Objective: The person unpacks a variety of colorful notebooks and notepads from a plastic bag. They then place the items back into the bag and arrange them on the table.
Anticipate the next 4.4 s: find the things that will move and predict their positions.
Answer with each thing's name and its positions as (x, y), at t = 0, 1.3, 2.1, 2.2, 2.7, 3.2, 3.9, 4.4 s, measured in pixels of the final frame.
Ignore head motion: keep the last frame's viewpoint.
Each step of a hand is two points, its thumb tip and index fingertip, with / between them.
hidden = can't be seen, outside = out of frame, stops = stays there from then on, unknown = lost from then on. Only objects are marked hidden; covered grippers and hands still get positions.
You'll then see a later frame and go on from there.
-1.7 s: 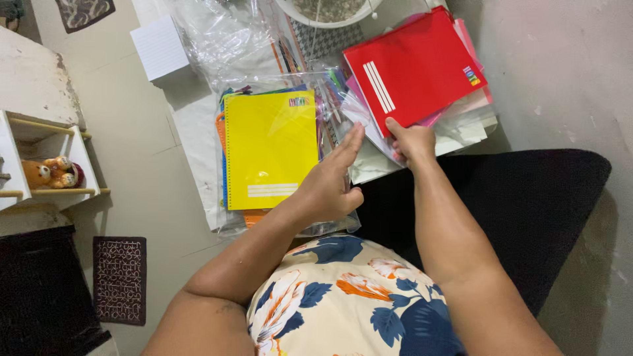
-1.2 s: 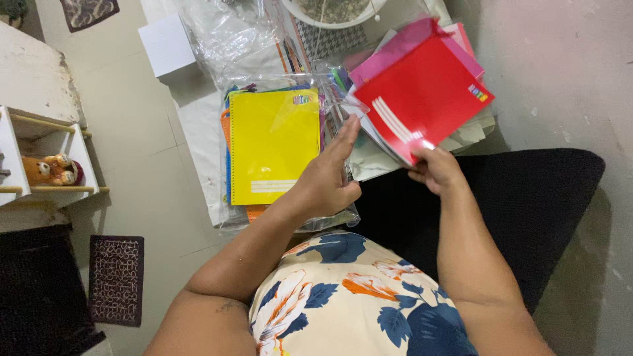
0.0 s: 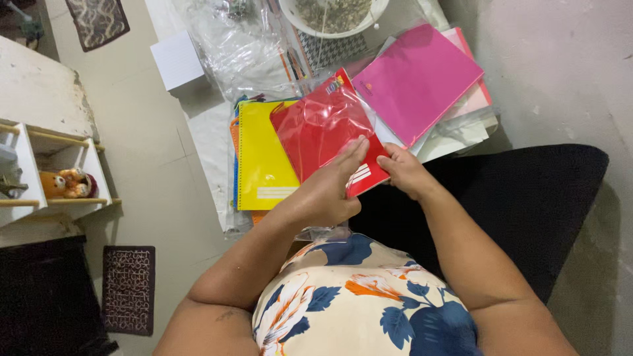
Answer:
red notebook: (329, 136) (281, 153) (281, 153) (281, 153) (281, 153) (308, 118) (245, 103) (239, 103)
pink notebook: (417, 83) (444, 109) (391, 179) (363, 158) (293, 161) (266, 158) (261, 163) (256, 165)
clear plastic envelope of colorful notebooks: (292, 158) (294, 158) (285, 162) (284, 163) (289, 167) (280, 165) (272, 168) (273, 169)
left hand: (351, 202)/(361, 142) (349, 198)/(357, 132) (349, 203)/(359, 135) (345, 207)/(359, 140) (263, 169)/(249, 136) (239, 172)/(222, 160) (220, 165)/(215, 151) (206, 163)/(211, 143)
right hand: (374, 157)/(364, 149) (469, 147)/(466, 130) (435, 184)/(427, 171) (406, 173)/(400, 157) (329, 186)/(330, 175) (296, 170)/(316, 139) (288, 163)/(315, 135) (273, 131)/(295, 102)

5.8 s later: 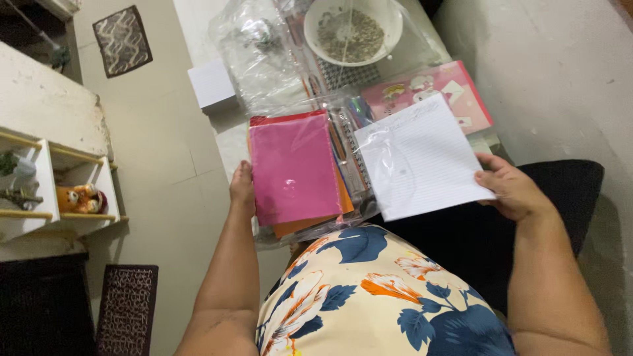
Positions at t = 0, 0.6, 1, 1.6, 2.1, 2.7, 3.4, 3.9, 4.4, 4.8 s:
red notebook: (287, 118) (287, 118) (287, 118) (287, 118) (287, 118) (287, 114) (267, 114) (280, 119) stops
large white lined writing pad: (423, 158) (396, 164) (358, 139) (296, 161) (299, 168) (297, 167) (293, 160) (302, 148) stops
small thick white notepad: (212, 84) (212, 84) (212, 84) (212, 84) (212, 84) (212, 84) (212, 84) (212, 84) (212, 84) (219, 73)
clear plastic envelope of colorful notebooks: (307, 173) (307, 173) (307, 173) (307, 173) (309, 178) (307, 175) (301, 172) (319, 168) (315, 170) (312, 170)
left hand: (247, 163)/(253, 160) (257, 180)/(258, 173) (256, 184)/(261, 174) (238, 186)/(256, 179) (263, 193)/(253, 183) (273, 179)/(248, 174) (273, 185)/(255, 183) (270, 95)/(256, 90) (205, 79)/(195, 92) (223, 90)/(218, 100)
right hand: (475, 175)/(470, 158) (440, 187)/(439, 173) (400, 157)/(399, 142) (349, 211)/(348, 188) (345, 207)/(340, 199) (366, 213)/(365, 206) (373, 213)/(369, 210) (381, 207)/(388, 214) (379, 202)/(402, 195) (377, 201)/(405, 196)

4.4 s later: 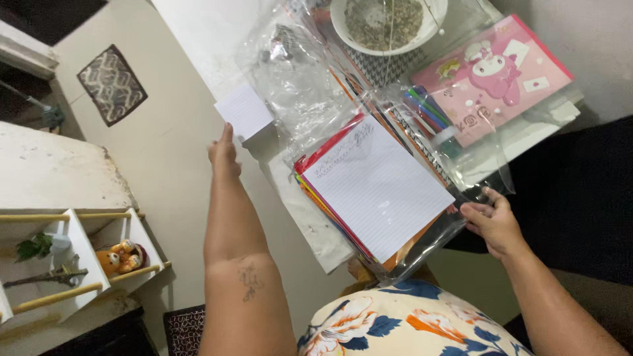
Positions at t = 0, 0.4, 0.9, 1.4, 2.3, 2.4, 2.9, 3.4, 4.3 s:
small thick white notepad: (244, 113) (247, 118) (231, 186) (436, 206) (462, 203) (478, 173) (521, 78) (557, 85) (596, 163)
clear envelope with pink cartoon pad and markers: (485, 87) (485, 87) (485, 87) (485, 87) (485, 87) (501, 95) (512, 95) (523, 102) (515, 89)
left hand: (229, 124)/(222, 140) (253, 132)/(249, 141) (213, 200)/(218, 195) (371, 225)/(369, 204) (416, 194)/(409, 175) (428, 169)/(422, 151) (483, 80)/(484, 85) (508, 91)/(495, 94) (500, 139)/(501, 130)
right hand: (465, 208)/(484, 189) (464, 209)/(489, 190) (502, 201)/(530, 184) (517, 182)/(508, 156) (517, 132)/(508, 117) (511, 143)/(508, 115) (515, 130)/(518, 120) (541, 165)/(544, 139) (563, 178)/(546, 162)

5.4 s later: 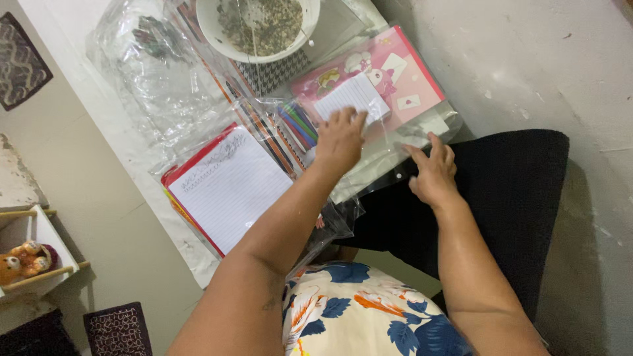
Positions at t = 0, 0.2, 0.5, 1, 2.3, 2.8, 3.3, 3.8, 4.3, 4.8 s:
large white lined writing pad: (229, 188) (229, 188) (229, 188) (229, 188) (229, 188) (229, 188) (277, 183) (252, 190) hidden hidden
clear plastic envelope of colorful notebooks: (242, 200) (242, 200) (242, 200) (242, 200) (242, 200) (256, 184) (277, 187) (262, 171) (266, 220) (249, 242)
clear envelope with pink cartoon pad and markers: (364, 107) (373, 101) (372, 90) (372, 90) (353, 90) stops
left hand: (363, 142)/(367, 115) (362, 139)/(374, 106) (388, 134)/(394, 104) (385, 124)/(387, 102) (244, 221)/(216, 202) (263, 138)/(237, 115) (267, 120)/(244, 116) (191, 157)/(181, 150) (216, 284)/(204, 269) (193, 302)/(169, 309)
right hand: (413, 180)/(404, 152) (408, 161)/(409, 155) (403, 136)/(405, 133) (397, 112)/(399, 109) (341, 174)/(366, 126) (347, 174)/(350, 156) (331, 200)/(332, 192) (342, 175)/(336, 162) (355, 242)/(355, 212) (361, 270)/(366, 258)

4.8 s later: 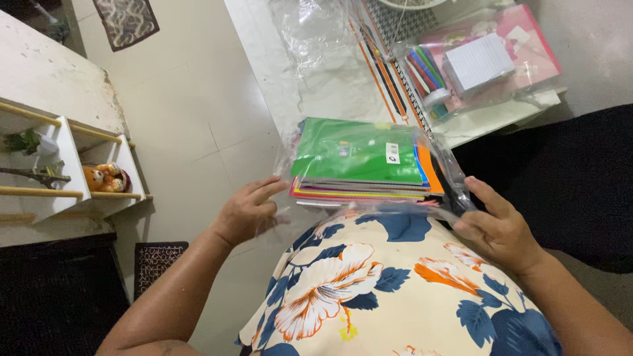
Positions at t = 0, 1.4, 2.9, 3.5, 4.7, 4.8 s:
clear plastic envelope of colorful notebooks: (364, 168) (351, 192) (348, 192) (346, 191) (347, 176) (338, 164)
left hand: (284, 216)/(265, 212) (263, 188)/(260, 200) (261, 197)/(258, 208) (260, 198)/(259, 210) (262, 193)/(263, 171) (256, 192)/(254, 168)
right hand: (456, 228)/(463, 219) (359, 181)/(359, 154) (362, 201)/(366, 203) (363, 201)/(364, 203) (427, 200)/(418, 183) (417, 188)/(411, 166)

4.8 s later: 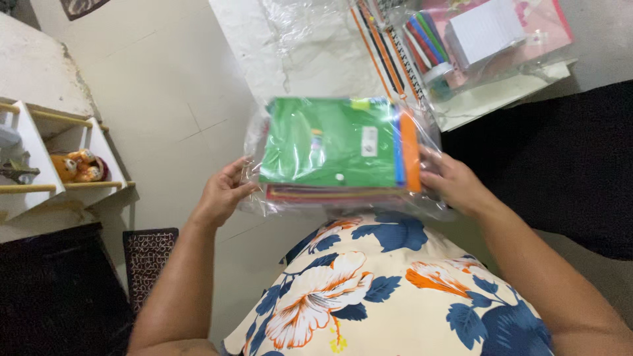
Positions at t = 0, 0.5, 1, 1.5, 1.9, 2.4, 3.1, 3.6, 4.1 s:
small thick white notepad: (487, 32) (487, 32) (487, 32) (487, 32) (487, 32) (487, 32) (487, 32) (472, 53) (492, 45)
clear plastic envelope of colorful notebooks: (338, 155) (331, 128) (334, 133) (330, 132) (331, 127) (319, 139) stops
clear envelope with pink cartoon pad and markers: (487, 40) (487, 40) (487, 40) (487, 40) (487, 40) (487, 40) (503, 44) (486, 49) (506, 38)
left hand: (252, 186)/(248, 160) (259, 156)/(266, 170) (229, 109)/(254, 121) (238, 96)/(231, 100) (291, 194)/(279, 188) (275, 162)/(267, 160) (434, 103)/(421, 105) (439, 64)/(392, 56) (440, 67)/(431, 67)
right hand: (423, 177)/(417, 151) (419, 130)/(417, 150) (416, 111)/(414, 127) (401, 118)/(417, 112) (415, 178)/(418, 170) (456, 149)/(458, 150) (538, 63)/(584, 42) (546, 54)/(557, 60) (593, 20)/(598, 32)

